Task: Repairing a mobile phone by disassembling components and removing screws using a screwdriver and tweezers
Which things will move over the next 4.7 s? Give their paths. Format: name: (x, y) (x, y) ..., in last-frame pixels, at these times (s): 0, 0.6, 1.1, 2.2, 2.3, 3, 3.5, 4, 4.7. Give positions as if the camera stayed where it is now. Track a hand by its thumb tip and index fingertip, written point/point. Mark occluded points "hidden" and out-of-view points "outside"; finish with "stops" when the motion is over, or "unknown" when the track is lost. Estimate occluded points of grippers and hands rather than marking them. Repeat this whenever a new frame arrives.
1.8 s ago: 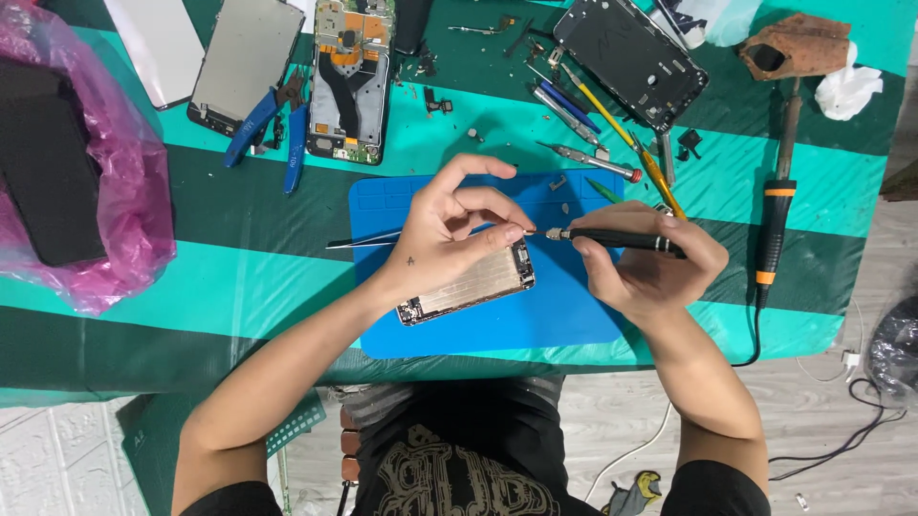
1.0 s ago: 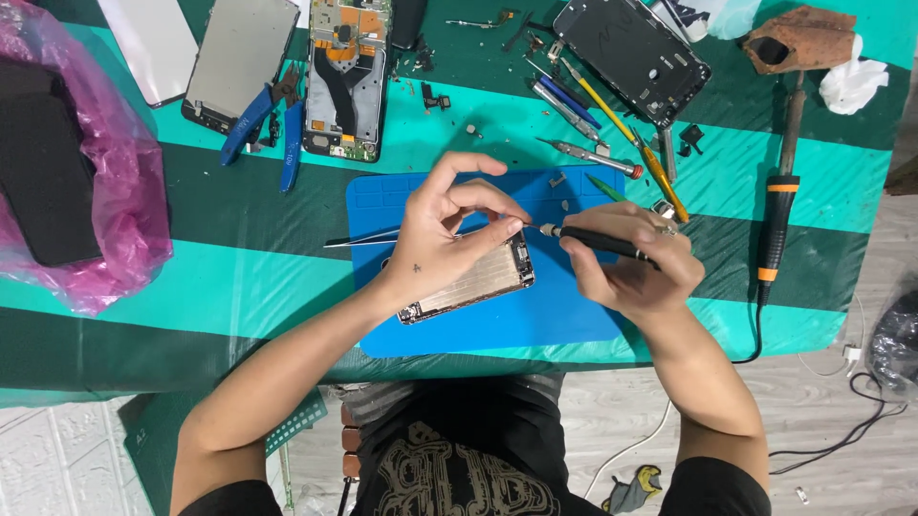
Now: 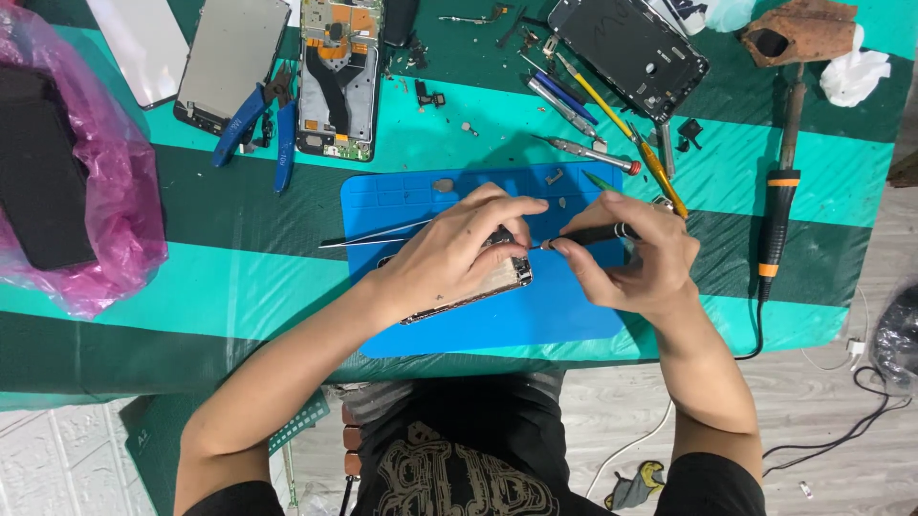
black precision screwdriver with silver tip: (594, 234) (581, 232) (577, 231) hidden hidden (546, 252) (545, 252) (543, 252) (615, 214)
left hand: (525, 250)/(544, 207) (519, 249)/(536, 206) (515, 245)/(534, 203) (495, 246)/(545, 194) (495, 246)/(545, 195) (511, 261)/(548, 197) (510, 260)/(546, 194) (509, 255)/(543, 190) (509, 230)/(492, 132)
right hand: (561, 240)/(600, 198) (550, 235)/(585, 191) (546, 232)/(581, 191) (525, 250)/(511, 233) (524, 250)/(510, 235) (529, 249)/(518, 230) (531, 248)/(524, 227) (527, 248)/(525, 232) (581, 212)/(650, 212)

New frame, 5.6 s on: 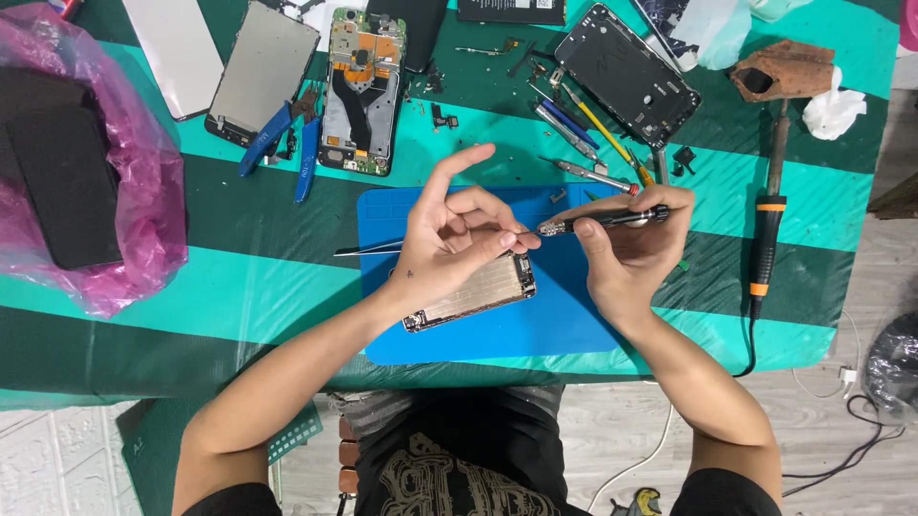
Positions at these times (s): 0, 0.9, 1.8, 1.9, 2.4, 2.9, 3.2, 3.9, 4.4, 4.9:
black precision screwdriver with silver tip: (605, 219) (607, 249) (602, 245) (604, 245) (600, 251) (594, 258) (603, 254) (566, 249) (556, 253) (551, 255)
left hand: (514, 239)/(493, 147) (523, 241)/(515, 176) (526, 246)/(529, 185) (525, 246)/(525, 181) (522, 243)/(522, 177) (527, 244)/(521, 180) (526, 250)/(524, 184) (498, 254)/(525, 270) (498, 254)/(513, 271) (497, 253)/(506, 274)
right hand: (577, 217)/(634, 217) (571, 250)/(654, 223) (574, 245)/(634, 199) (573, 244)/(634, 199) (570, 249)/(631, 209) (557, 252)/(615, 227) (564, 247)/(627, 217) (549, 249)/(545, 210) (535, 254)/(530, 223) (534, 256)/(528, 229)

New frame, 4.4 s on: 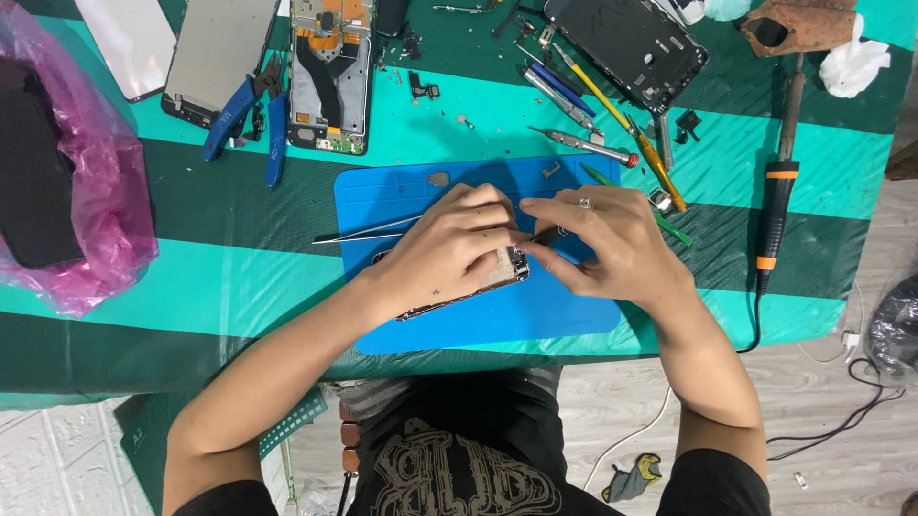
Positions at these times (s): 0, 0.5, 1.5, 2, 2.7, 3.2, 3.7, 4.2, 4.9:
left hand: (489, 236)/(505, 254) (487, 236)/(498, 257) (499, 241)/(497, 259) (499, 245)/(497, 259) (497, 240)/(519, 237) (497, 242)/(529, 226) stops
right hand: (527, 236)/(519, 204) (526, 238)/(517, 210) (522, 243)/(502, 224) (524, 249)/(499, 235) (526, 251)/(490, 242) (514, 259)/(491, 250) (514, 266)/(493, 242) (515, 253)/(493, 241) (521, 253)/(490, 248)

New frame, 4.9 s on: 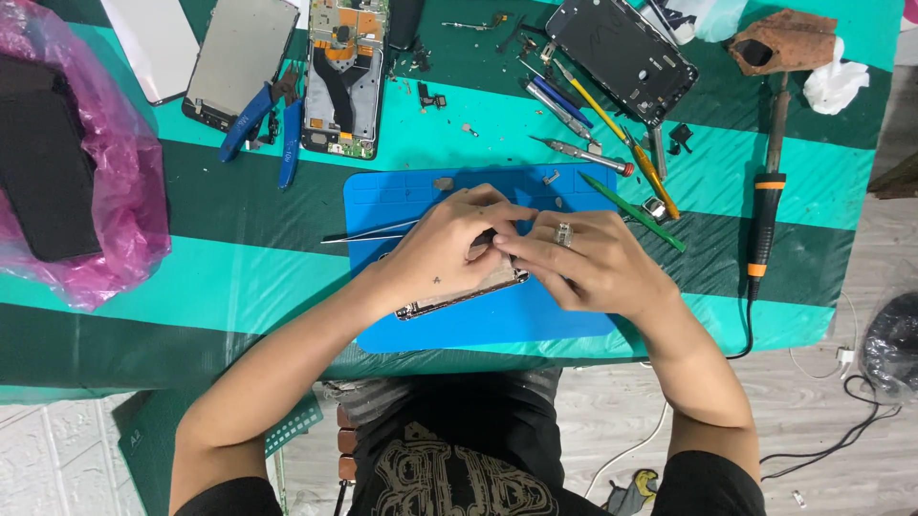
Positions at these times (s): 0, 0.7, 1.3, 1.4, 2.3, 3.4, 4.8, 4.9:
left hand: (499, 245)/(532, 225) (499, 245)/(532, 222) (500, 249)/(532, 219) (500, 248)/(532, 219) (496, 248)/(528, 225) (466, 193)/(487, 188) (467, 210)/(490, 201) (466, 209)/(490, 201)
right hand: (524, 253)/(495, 246) (510, 263)/(490, 239) (512, 261)/(493, 246) (513, 262)/(494, 244) (523, 256)/(494, 250) (553, 253)/(538, 259) (541, 252)/(533, 238) (537, 253)/(537, 233)

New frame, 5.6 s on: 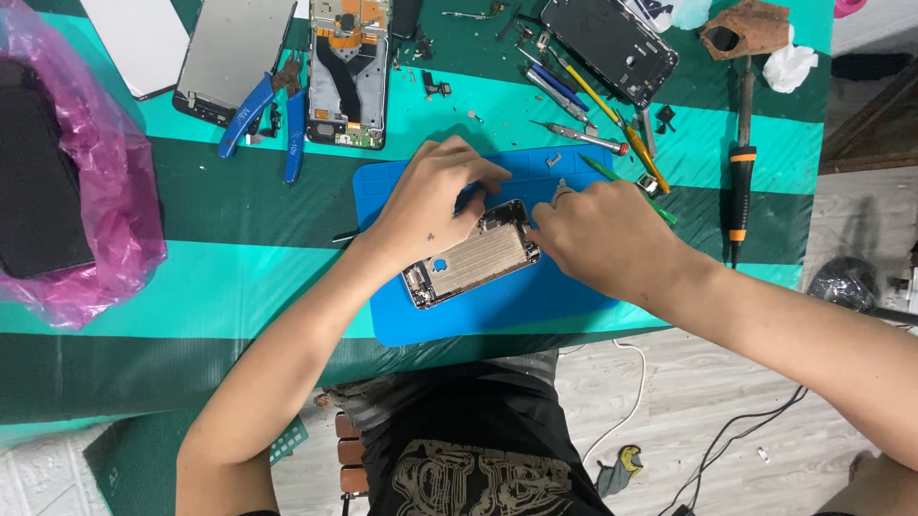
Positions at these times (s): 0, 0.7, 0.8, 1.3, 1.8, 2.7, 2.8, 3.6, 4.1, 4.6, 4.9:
black precision screwdriver with silver tip: hidden (566, 235) (569, 234) hidden hidden hidden hidden hidden hidden hidden (545, 233)
left hand: (479, 195)/(503, 182) (500, 208)/(511, 204) (514, 225)/(520, 222) (522, 247)/(521, 239) (522, 245)/(521, 236) (519, 245)/(522, 231) (520, 246)/(520, 231) (512, 255)/(515, 229) stops
right hand: (545, 227)/(547, 216) (571, 236)/(572, 232) (568, 240)/(570, 235) (552, 239)/(547, 234) (552, 238)/(545, 228) (559, 243)/(541, 240) (561, 244)/(542, 240) (552, 238)/(551, 237) (562, 232)/(549, 230) (557, 230)/(537, 220) (555, 236)/(546, 212)

